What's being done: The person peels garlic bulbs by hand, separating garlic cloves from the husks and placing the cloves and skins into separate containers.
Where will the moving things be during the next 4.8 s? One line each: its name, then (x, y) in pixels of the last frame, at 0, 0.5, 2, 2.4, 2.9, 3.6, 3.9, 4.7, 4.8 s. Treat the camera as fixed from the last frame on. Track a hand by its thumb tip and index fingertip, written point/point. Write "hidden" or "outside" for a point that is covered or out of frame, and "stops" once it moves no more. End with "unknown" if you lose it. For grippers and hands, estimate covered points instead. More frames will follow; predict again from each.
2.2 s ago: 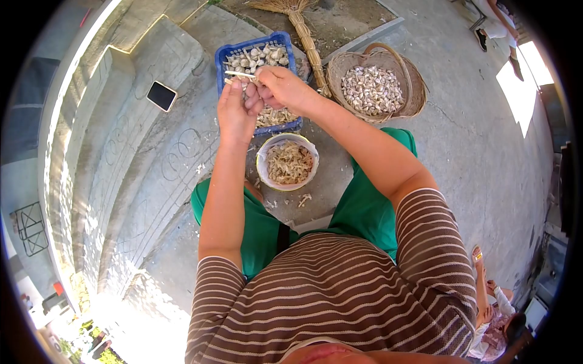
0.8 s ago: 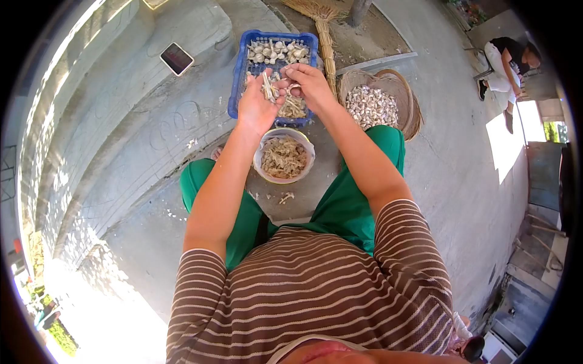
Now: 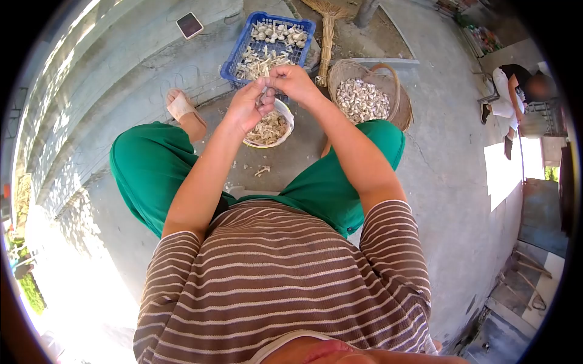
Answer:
partly split garlic cloves: (264, 92) (260, 101) hidden hidden (253, 93) (273, 101) (330, 88) hidden hidden
left hand: (261, 78)/(268, 83) (257, 93)/(264, 86) (259, 94)/(268, 92) (261, 92)/(268, 89) (234, 88)/(252, 76) (264, 87)/(273, 81) (258, 88)/(267, 84) (265, 91)/(267, 89) (265, 90)/(267, 87)
right hand: (265, 82)/(271, 86) (282, 89)/(281, 84) (266, 84)/(260, 86) (268, 80)/(263, 80) (277, 72)/(260, 68) (283, 95)/(269, 93) (343, 82)/(328, 76) (280, 48)/(280, 48) (282, 44)/(282, 44)

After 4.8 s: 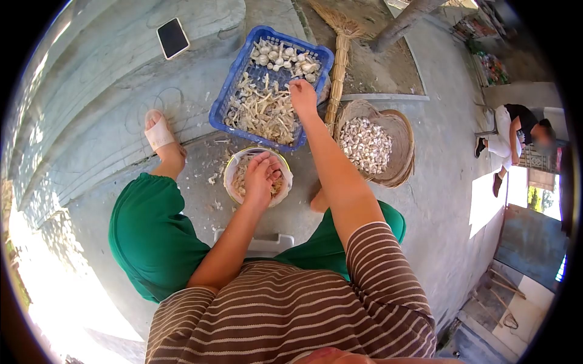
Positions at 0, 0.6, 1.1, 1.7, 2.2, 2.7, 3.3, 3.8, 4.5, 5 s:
blue plastic crate: (271, 87) (271, 87) (271, 78) (259, 83) stops
white garlic bulb: hidden hidden hidden hidden hidden (285, 96) (278, 165) (263, 182) (265, 193) (252, 183)
left hand: (267, 160)/(269, 154) (267, 145)/(264, 137) (247, 139)/(238, 126) (245, 145)/(243, 135) (249, 149)/(250, 139) (258, 150)/(261, 141) (274, 173)/(275, 161) (266, 191)/(262, 168) (270, 202)/(267, 183) (246, 191)/(249, 178)
right hand: (291, 86)/(290, 84) (312, 82)/(312, 86) (299, 98)/(298, 102) (268, 115)/(272, 115) (292, 103)/(292, 101) (284, 99)/(287, 93) (285, 166)/(283, 161) (276, 186)/(276, 178) (279, 189)/(281, 184) (277, 184)/(278, 178)

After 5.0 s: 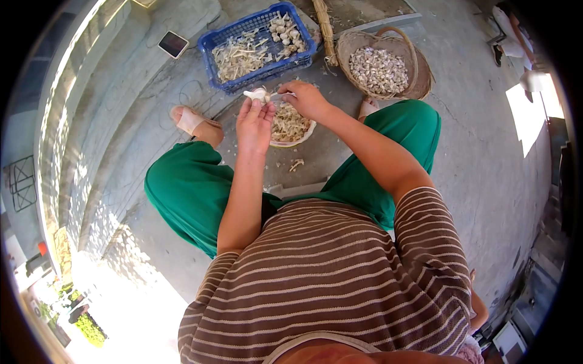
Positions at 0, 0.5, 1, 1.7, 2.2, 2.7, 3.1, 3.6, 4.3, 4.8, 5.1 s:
white garlic bulb: (260, 95) (262, 97) (267, 102) (277, 102) (281, 105) (277, 109) (273, 105) (275, 112) (269, 111) stops
left hand: (256, 101)/(257, 93) (258, 102)/(260, 95) (260, 107)/(263, 99) (276, 105)/(274, 96) (282, 112)/(277, 101) (270, 112)/(272, 101) (278, 105)/(273, 94) (271, 114)/(272, 105) (261, 114)/(264, 104) (260, 110)/(264, 101) (266, 111)/(268, 101)
right hand: (285, 95)/(285, 90) (279, 95)/(276, 97) (323, 80)/(321, 83) (283, 98)/(282, 95) (289, 100)/(289, 98) (283, 103)/(284, 104) (278, 101)/(279, 99) (280, 106)/(279, 106) (286, 105)/(286, 100) (274, 109)/(272, 103) (275, 114)/(274, 107)

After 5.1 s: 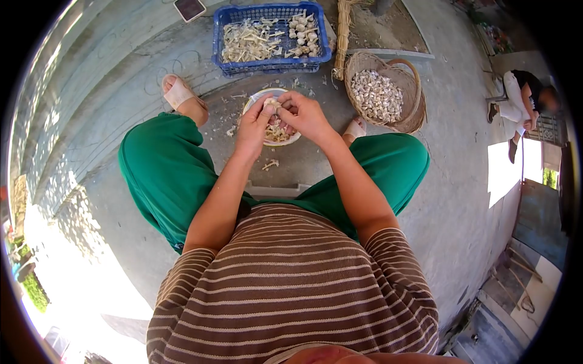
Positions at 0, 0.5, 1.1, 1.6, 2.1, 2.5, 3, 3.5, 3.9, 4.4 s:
white garlic bulb: (271, 106) (276, 109) (272, 103) (266, 109) (267, 107) (265, 108) (272, 114) (281, 105) (284, 104) (282, 100)
left hand: (270, 105)/(274, 96) (274, 110)/(279, 98) (265, 101)/(271, 92) (258, 98)/(265, 96) (278, 103)/(280, 103) (278, 104)/(279, 104) (276, 110)/(276, 106) (283, 107)/(284, 95) (280, 106)/(283, 102) (273, 96)/(281, 95)
right hand: (278, 112)/(279, 104) (278, 114)/(277, 108) (286, 104)/(276, 100) (283, 105)/(283, 97) (285, 107)/(282, 100) (293, 107)/(286, 101) (371, 90)/(366, 85) (288, 108)/(289, 102) (287, 105)/(288, 108) (304, 95)/(299, 92)

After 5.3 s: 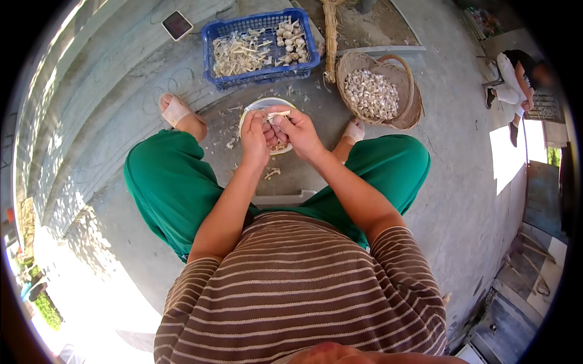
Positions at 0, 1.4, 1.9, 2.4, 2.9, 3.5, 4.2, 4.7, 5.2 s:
left hand: (257, 114)/(264, 118) (265, 112)/(273, 118) (263, 113)/(267, 118) (265, 114)/(266, 119) (275, 119)/(272, 116) (261, 119)/(260, 119) (270, 120)/(272, 123) (272, 119)/(275, 121) (274, 121)/(277, 123)
right hand: (276, 120)/(268, 112) (278, 116)/(276, 113) (280, 112)/(277, 112) (278, 114)/(279, 114) (281, 114)/(282, 118) (280, 114)/(276, 116) (283, 112)/(276, 114) (279, 112)/(271, 117) (282, 113)/(275, 102)

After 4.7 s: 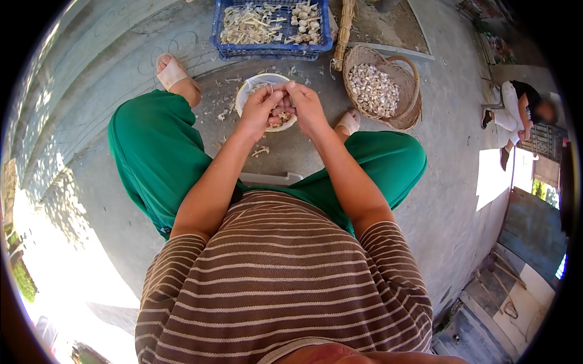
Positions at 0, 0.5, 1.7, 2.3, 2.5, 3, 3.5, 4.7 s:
white garlic bulb: (281, 90) (285, 92) (270, 96) (280, 89) stops
left hand: (278, 93)/(281, 95) (280, 95)/(282, 98) (272, 98)/(271, 99) (273, 91)/(274, 91) (274, 92)/(274, 96) (262, 92)/(264, 97) (275, 94)/(276, 95) (275, 94)/(275, 91)
right hand: (287, 88)/(277, 91) (291, 88)/(285, 76) (276, 97)/(272, 93) (287, 86)/(281, 83) (285, 87)/(280, 85) (287, 87)/(281, 85) (286, 88)/(282, 89) (283, 93)/(283, 87)

